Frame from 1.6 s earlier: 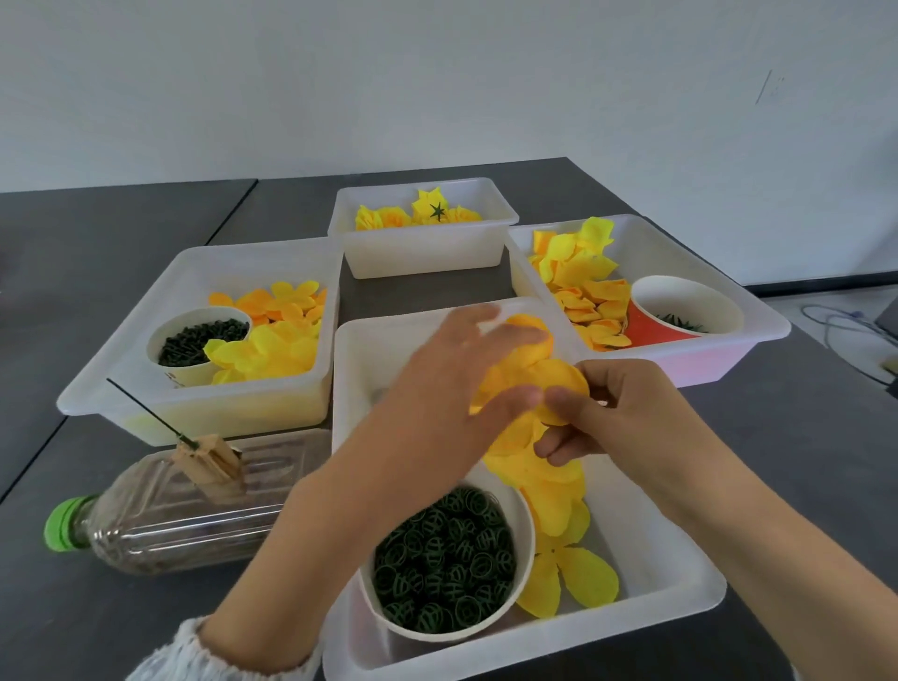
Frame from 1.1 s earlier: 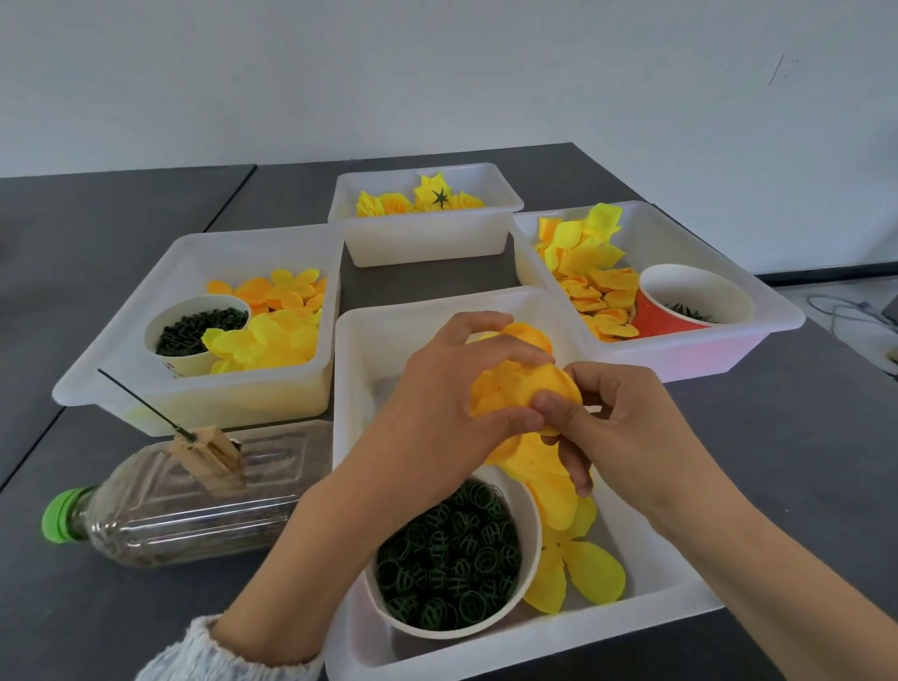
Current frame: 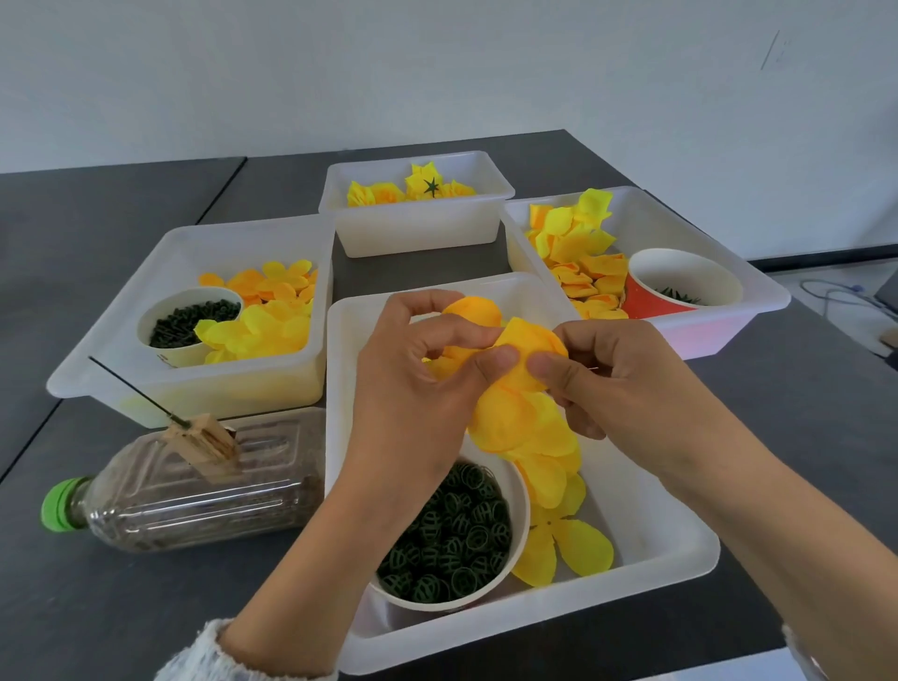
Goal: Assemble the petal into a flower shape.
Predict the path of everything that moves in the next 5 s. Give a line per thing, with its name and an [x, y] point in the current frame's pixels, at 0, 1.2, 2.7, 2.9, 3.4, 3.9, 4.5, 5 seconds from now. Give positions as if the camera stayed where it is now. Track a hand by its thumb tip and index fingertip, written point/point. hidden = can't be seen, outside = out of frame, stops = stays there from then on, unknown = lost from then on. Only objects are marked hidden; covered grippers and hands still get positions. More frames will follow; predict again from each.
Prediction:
stack of orange-yellow fabric petals: [502, 365] [505, 348] [526, 367] [527, 369] [531, 376] [591, 409] [642, 398] [617, 349]
yellow five-lobed fabric petal: hidden hidden [471, 305] [474, 290] [489, 293] [537, 319] [594, 349] [504, 389]
left hand: [512, 347]/[509, 337] [474, 327]/[492, 351] [432, 260]/[436, 330] [442, 257]/[449, 329] [432, 240]/[462, 311] [438, 214]/[483, 295] [451, 328]/[431, 319] [452, 286]/[463, 303]
right hand: [524, 352]/[551, 392] [525, 330]/[541, 366] [512, 302]/[495, 324] [512, 286]/[495, 313] [537, 262]/[568, 345] [568, 289]/[605, 351] [615, 304]/[635, 357] [618, 276]/[623, 341]

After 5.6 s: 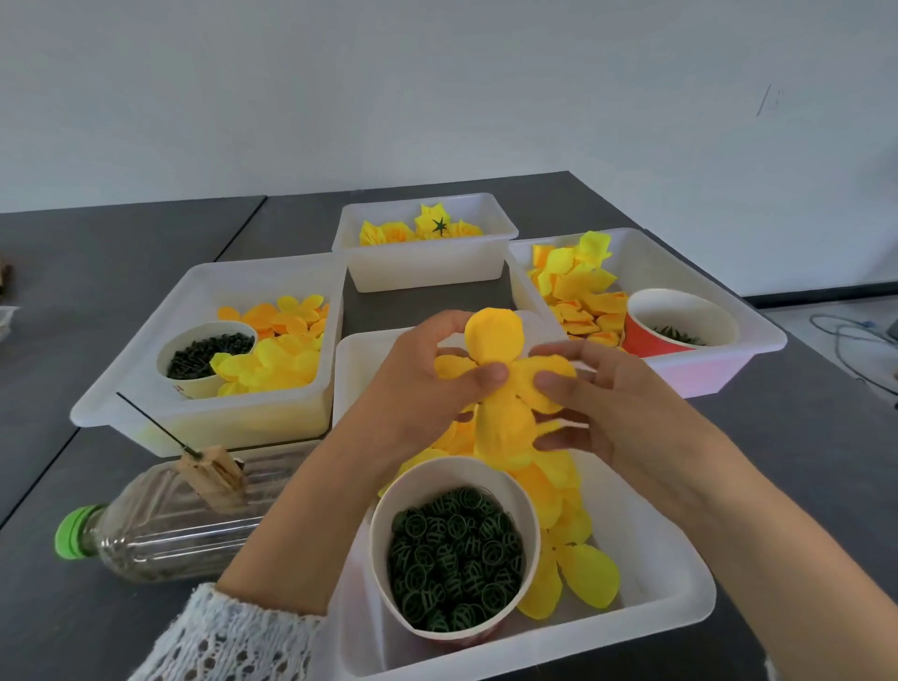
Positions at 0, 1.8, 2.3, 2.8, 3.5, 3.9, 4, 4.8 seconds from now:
stack of orange-yellow fabric petals: [502, 376] [471, 365] [416, 329] [372, 339] [446, 363] [458, 380] [461, 381] [409, 349]
yellow five-lobed fabric petal: hidden [527, 353] [508, 361] [551, 388] hidden hidden hidden hidden
left hand: [511, 365]/[502, 327] [472, 360]/[505, 377] [386, 307]/[414, 305] [349, 319]/[369, 310] [421, 355]/[430, 368] [443, 377]/[460, 374] [426, 366]/[455, 367] [382, 356]/[422, 331]
right hand: [529, 375]/[520, 356] [534, 357]/[510, 388] [560, 354]/[528, 370] [568, 358]/[560, 376] [462, 398]/[459, 418] [479, 382]/[496, 421] [479, 383]/[500, 431] [493, 371]/[540, 443]

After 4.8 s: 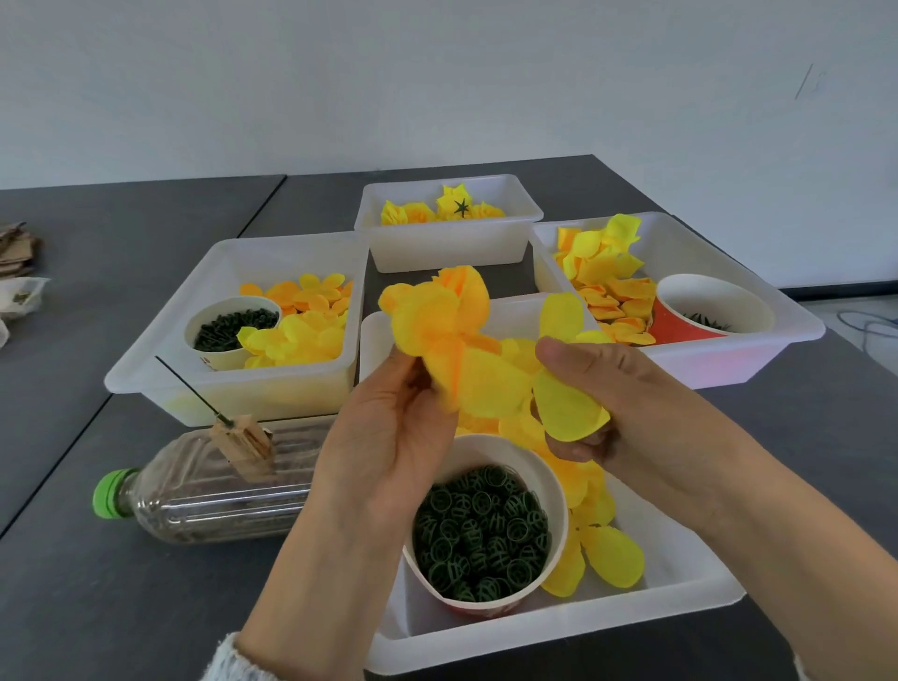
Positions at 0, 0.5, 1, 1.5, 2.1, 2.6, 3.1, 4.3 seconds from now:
stack of orange-yellow fabric petals: [442, 323] [392, 317] [439, 326] [447, 321] [545, 326] [515, 375] [517, 403] [527, 444]
yellow five-lobed fabric petal: [540, 372] [594, 381] [533, 365] hidden hidden hidden hidden hidden
left hand: [415, 330]/[456, 305] [371, 318]/[386, 302] [410, 321]/[435, 337] [428, 308]/[421, 328] [373, 312]/[403, 297] [458, 344]/[475, 363] [557, 423]/[541, 351] [580, 455]/[521, 445]
right hand: [533, 345]/[578, 419] [570, 382]/[569, 365] [488, 311]/[494, 354] [499, 272]/[484, 375] [555, 340]/[538, 354] [525, 373]/[530, 404] [502, 399]/[527, 435] [505, 391]/[563, 441]

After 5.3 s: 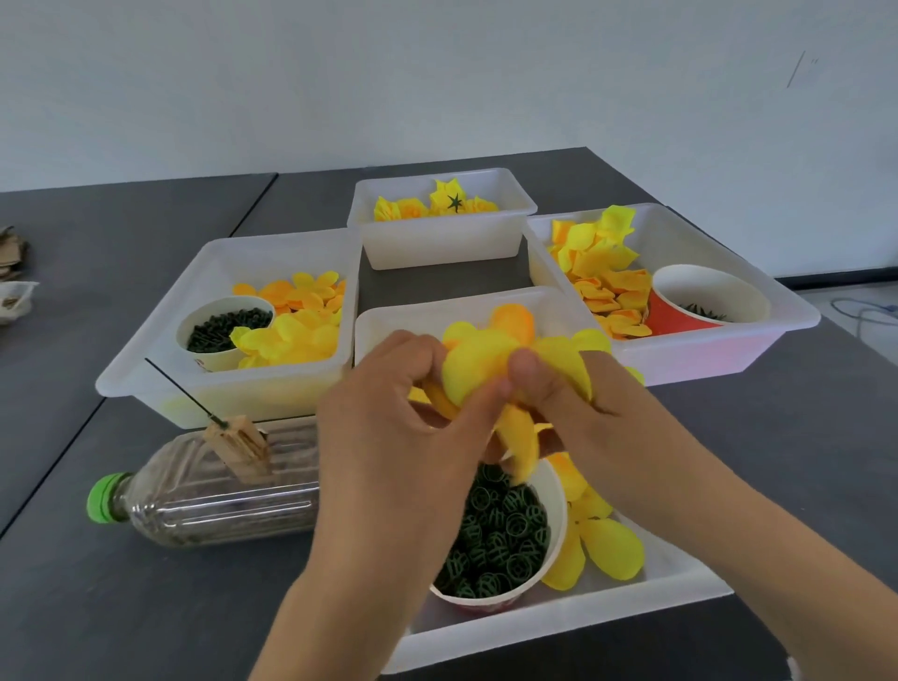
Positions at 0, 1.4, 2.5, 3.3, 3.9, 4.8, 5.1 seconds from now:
stack of orange-yellow fabric petals: [502, 393] [346, 324] [482, 391] [480, 417] [443, 431] [476, 393] [486, 415]
yellow five-lobed fabric petal: [516, 365] [584, 356] hidden hidden hidden hidden hidden
yellow five-lobed fabric petal: hidden hidden hidden hidden [621, 389] [529, 493] [529, 493]
left hand: [506, 369]/[473, 401] [305, 343]/[315, 326] [449, 366]/[420, 427] [472, 366]/[384, 438] [430, 351]/[377, 439] [438, 377]/[408, 437] [474, 371]/[431, 442]
right hand: [510, 349]/[495, 428] [562, 335]/[585, 375] [506, 404]/[534, 408] [487, 419]/[500, 328] [657, 293]/[628, 308] [478, 415]/[464, 402] [463, 459]/[465, 397]

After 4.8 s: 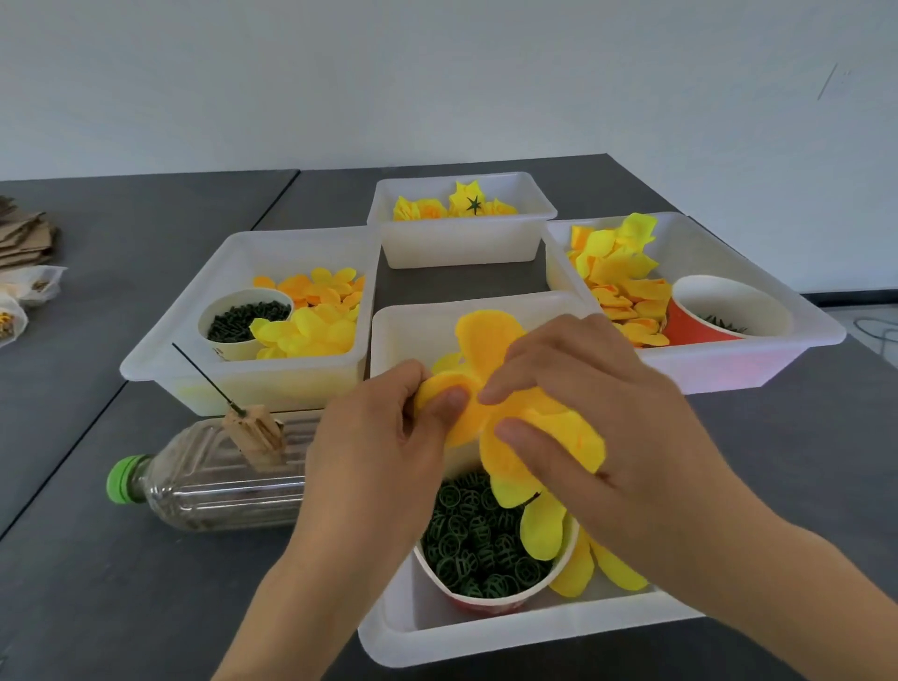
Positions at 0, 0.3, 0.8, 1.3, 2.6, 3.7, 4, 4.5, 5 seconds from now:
stack of orange-yellow fabric petals: [494, 393] [504, 415] [489, 411] [417, 364] [506, 447] [383, 358] [447, 397] [482, 401] [499, 426]
yellow five-lobed fabric petal: hidden hidden [573, 401] [587, 417] hidden [608, 441] hidden hidden hidden
left hand: [457, 375]/[424, 433] [495, 370]/[447, 440] [513, 386]/[431, 451] [394, 383]/[416, 405] [540, 386]/[471, 439] [342, 339]/[370, 378] [426, 399]/[436, 379] [460, 402]/[453, 439] [487, 417]/[469, 447]
right hand: [496, 414]/[483, 401] [479, 458]/[484, 396] [560, 365]/[579, 379] [548, 371]/[559, 382] [509, 414]/[513, 436] [540, 304]/[524, 325] [463, 334]/[456, 319] [516, 409]/[511, 421] [535, 439]/[576, 443]

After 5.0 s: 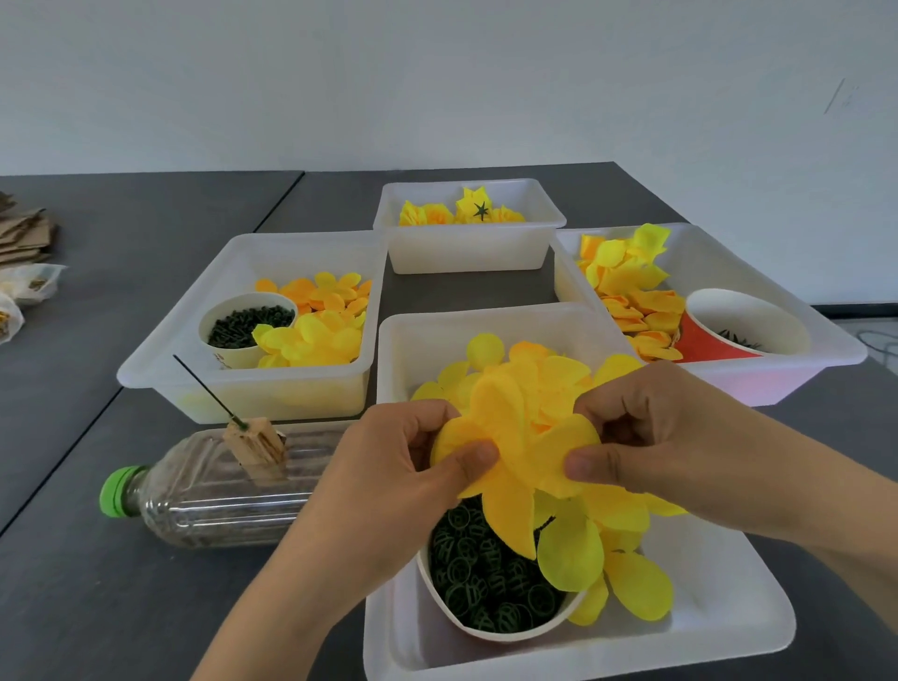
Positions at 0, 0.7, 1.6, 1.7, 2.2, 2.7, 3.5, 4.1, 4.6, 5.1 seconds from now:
stack of orange-yellow fabric petals: [516, 449] [511, 436] [591, 482] [565, 449] [353, 348] [383, 369] [514, 387] [553, 428] [572, 454] [569, 458]
yellow five-lobed fabric petal: hidden hidden hidden [596, 412] [621, 343] [498, 426] hidden hidden hidden hidden
left hand: [504, 441]/[483, 470] [537, 481]/[556, 474] [598, 438]/[582, 464] [560, 404]/[550, 445] [312, 338]/[334, 353] [362, 343]/[369, 389] [560, 417]/[549, 391] [558, 388]/[554, 437] [547, 402]/[545, 432] [639, 461]/[603, 456]
right hand: [556, 466]/[596, 468] [556, 465]/[589, 506] [557, 408]/[565, 477] [583, 379]/[581, 466] [650, 313]/[643, 348] [517, 306]/[534, 295] [550, 379]/[555, 429] [576, 421]/[576, 450] [555, 469]/[571, 507] [579, 444]/[601, 488]

